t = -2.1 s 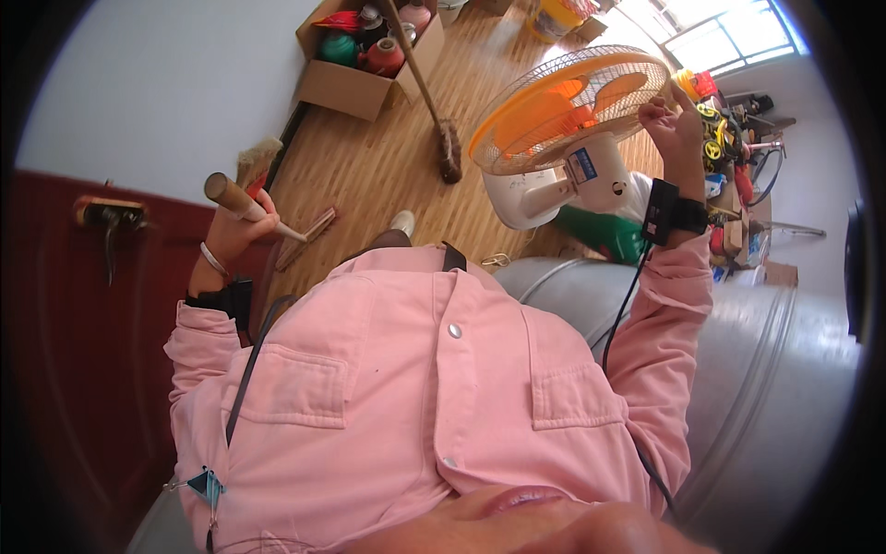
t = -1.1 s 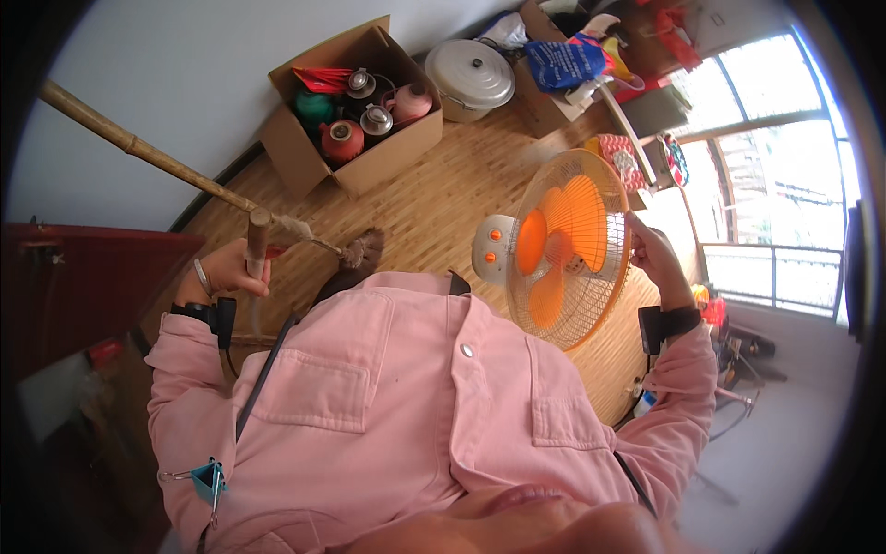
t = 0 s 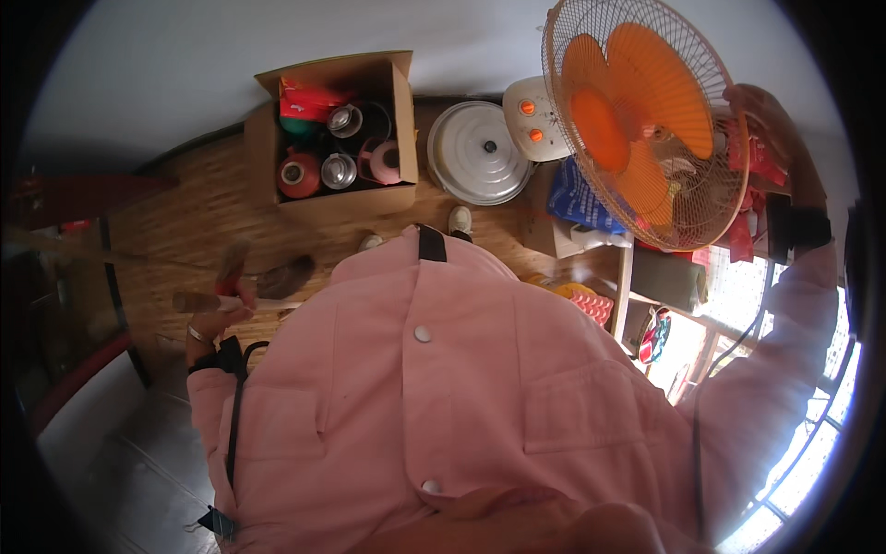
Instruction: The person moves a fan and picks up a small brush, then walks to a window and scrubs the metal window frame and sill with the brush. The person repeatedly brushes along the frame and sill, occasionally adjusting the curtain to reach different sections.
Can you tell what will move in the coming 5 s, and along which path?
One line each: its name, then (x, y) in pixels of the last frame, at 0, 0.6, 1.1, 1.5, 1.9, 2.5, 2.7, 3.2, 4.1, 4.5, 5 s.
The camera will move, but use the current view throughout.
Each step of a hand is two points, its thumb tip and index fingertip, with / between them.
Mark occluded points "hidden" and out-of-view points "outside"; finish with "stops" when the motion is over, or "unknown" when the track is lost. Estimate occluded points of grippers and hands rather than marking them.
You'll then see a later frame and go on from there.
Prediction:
orange and white table fan: (626, 127) (605, 117) (578, 106) (564, 83) (551, 80) (564, 84) (573, 89) (573, 89) hidden hidden hidden
wooden-handled broom with red bristles: (256, 303) (380, 266) (385, 275) (399, 264) (393, 276) (401, 315) (389, 331) (312, 444) (179, 477) (142, 481) (72, 398)
red-handled paintbrush: (231, 274) (332, 269) (335, 287) (348, 278) (352, 291) (356, 342) (332, 366) (268, 456) (172, 449) (147, 443) (100, 423)
thin wooden stick: hidden hidden hidden hidden hidden hidden hidden (275, 481) (200, 494) hidden hidden
left hand: (248, 314)/(247, 302) (365, 291)/(362, 282) (369, 296)/(362, 291) (383, 291)/(374, 286) (387, 298)/(380, 292) (393, 338)/(383, 332) (372, 359)/(365, 355) (299, 445)/(297, 446) (165, 452)/(158, 449) (150, 443)/(148, 439) (98, 419)/(99, 417)
right hand: (724, 94)/(716, 99) (646, 105)/(645, 97) (621, 93)/(612, 80) (596, 59)/(582, 44) (570, 40)/(562, 30) (568, 44)/(541, 24) (574, 53)/(548, 37) (430, 223)/(415, 208) (166, 496)/(158, 488) (139, 485)/(134, 476) (53, 383)/(50, 377)

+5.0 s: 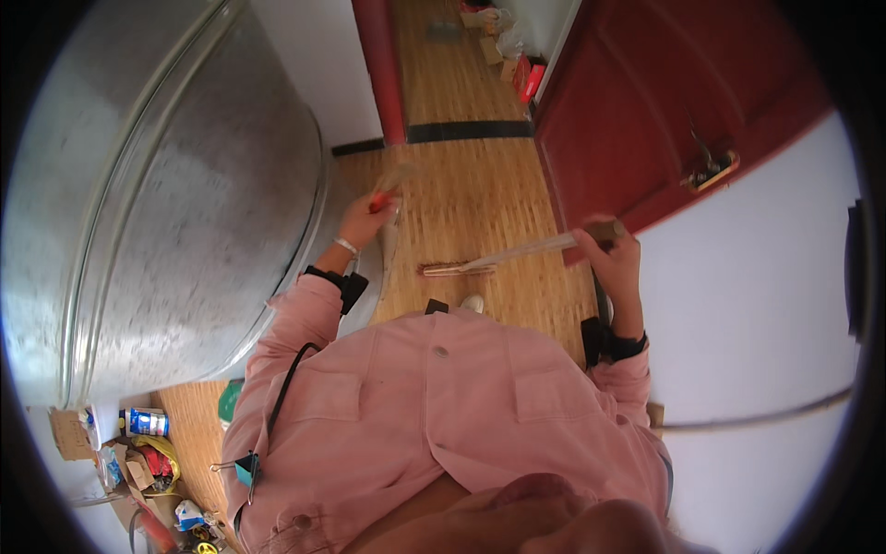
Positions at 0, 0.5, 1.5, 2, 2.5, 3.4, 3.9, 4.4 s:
wooden-handled broom with red bristles: (519, 252) (573, 132) outside outside outside outside outside outside
red-handled paintbrush: (382, 198) (374, 91) outside outside outside outside outside outside
left hand: (394, 204)/(393, 200) (388, 98)/(384, 102) outside outside outside outside outside outside
right hand: (578, 229)/(586, 223) (577, 122)/(583, 123) outside outside outside outside outside outside

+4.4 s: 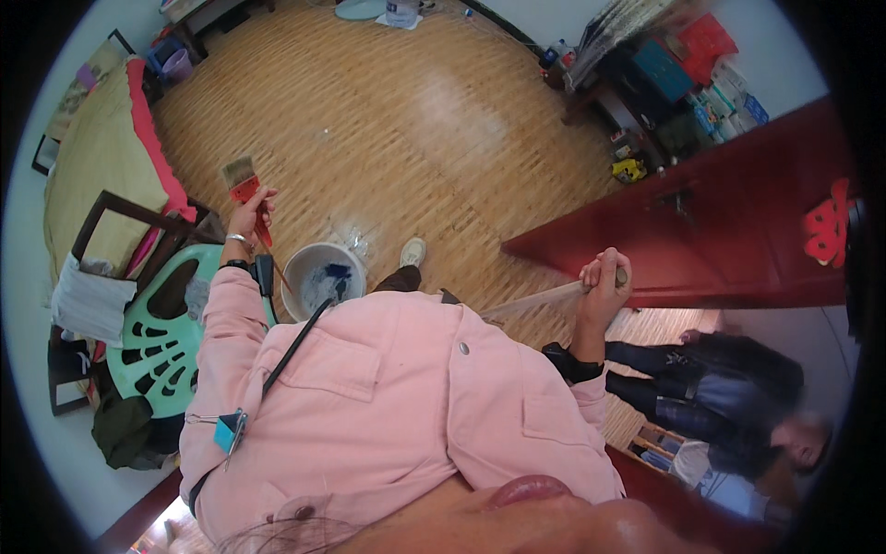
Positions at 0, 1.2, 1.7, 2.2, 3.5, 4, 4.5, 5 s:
wooden-handled broom with red bristles: (537, 299) outside outside outside outside outside stops
red-handled paintbrush: (246, 188) outside outside outside outside outside outside outside
thin wooden stick: (277, 267) outside outside hidden outside outside stops
blue and white round gadget: (469, 12) (469, 12) (469, 12) (469, 12) (469, 12) (461, 16) (493, 30) (489, 32)
left hand: (268, 182)/(278, 187) outside outside outside outside outside outside outside
right hand: (616, 248)/(605, 255) outside outside (546, 21)/(546, 23) outside (461, 5)/(462, 4) (489, 16)/(489, 18) (485, 18)/(485, 20)

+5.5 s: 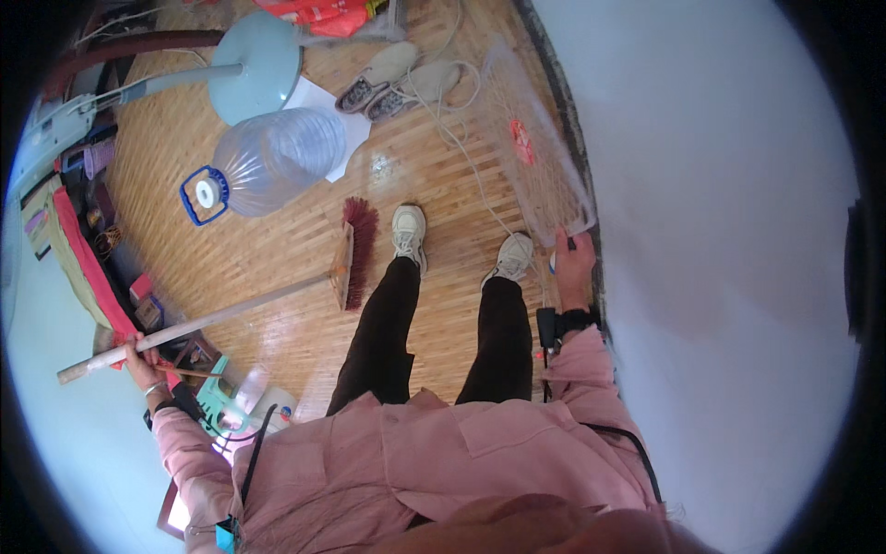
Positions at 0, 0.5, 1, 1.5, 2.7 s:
wooden-handled broom with red bristles: (228, 313) (205, 316) (196, 290) (249, 439) hidden
red-handled paintbrush: (125, 352) (122, 305) (136, 261) hidden hidden
thin wooden stick: (187, 371) (185, 351) hidden hidden hidden
blue and white round gadget: (558, 259) (581, 416) (558, 487) (386, 491) (476, 553)
clear plastic grid tray with red label: (530, 145) (625, 357) (622, 461) (424, 471) outside
left hand: (129, 337)/(136, 337) (136, 295)/(137, 294) (153, 270)/(155, 255) (291, 436)/(283, 420) unknown
right hand: (560, 233)/(566, 234) (595, 451)/(596, 454) (579, 521)/(574, 514) (408, 503)/(409, 500) outside

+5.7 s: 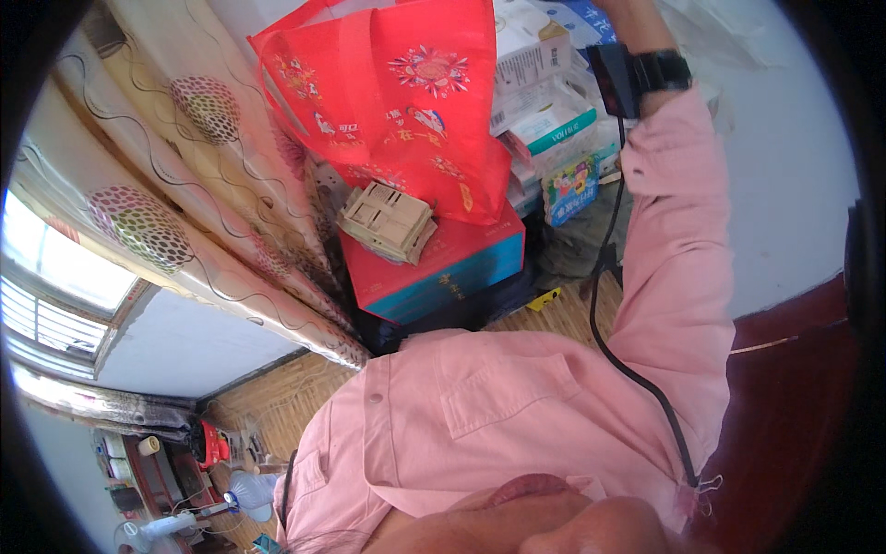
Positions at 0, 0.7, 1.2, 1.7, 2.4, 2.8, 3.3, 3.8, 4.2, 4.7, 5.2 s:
wooden-handled broom with red bristles: hidden hidden hidden hidden (338, 473) (314, 458) (319, 415) (362, 378) (371, 389) (502, 293) (507, 287)
red-handled paintbrush: hidden hidden hidden hidden (300, 476) (281, 447) (311, 395) (362, 358) (349, 378) (284, 507) (279, 499)
thin wooden stick: hidden hidden hidden hidden hidden (328, 481) (302, 390) (354, 354) (342, 373) (338, 503) (334, 498)
blue and white round gadget: hidden (600, 43) (614, 198) (625, 196) (625, 196) (625, 196) (625, 196) (625, 196) (625, 196) hidden hidden
right hand: outside outside (633, 180)/(638, 175) (623, 165)/(625, 158) (666, 201)/(678, 201) (577, 319)/(573, 310) (440, 409)/(441, 395) (382, 390)/(378, 371) (385, 385)/(379, 376) (498, 312)/(498, 302) (504, 287)/(512, 278)

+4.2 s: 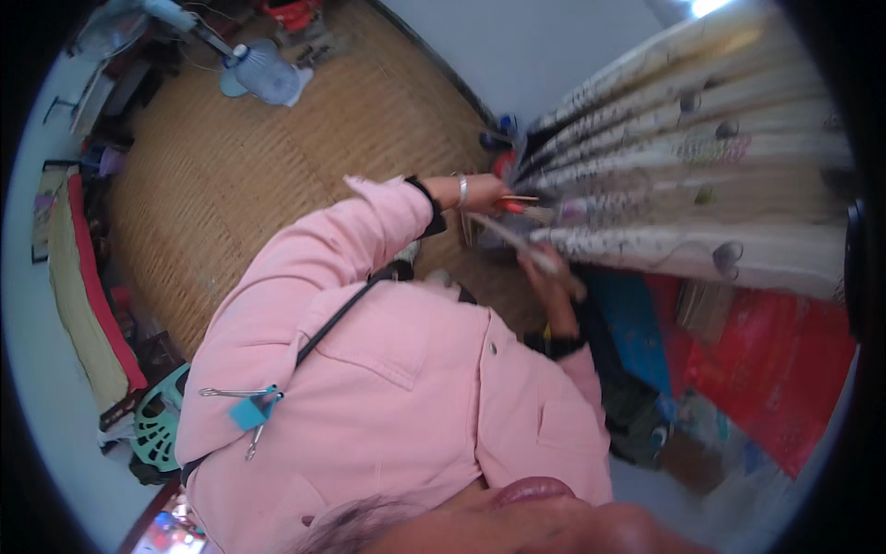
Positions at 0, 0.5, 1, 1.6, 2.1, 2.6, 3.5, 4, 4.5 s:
wooden-handled broom with red bristles: (509, 238) (596, 348) (597, 349) (598, 350) hidden hidden hidden hidden hidden
red-handled paintbrush: (515, 208) (287, 137) (300, 128) (267, 102) (203, 60) outside outside outside hidden
thin wooden stick: (519, 198) (322, 209) (330, 203) (300, 160) (242, 94) (250, 24) outside outside outside
left hand: (495, 212)/(503, 204) (304, 137)/(310, 143) (316, 131)/(322, 137) (276, 97)/(286, 106) (209, 56)/(222, 63) outside outside outside outside
right hand: (520, 258)/(528, 249) (579, 347)/(586, 343) (589, 339)/(591, 341) (563, 335)/(579, 340) (485, 224)/(499, 214) (334, 12)/outside outside outside unknown

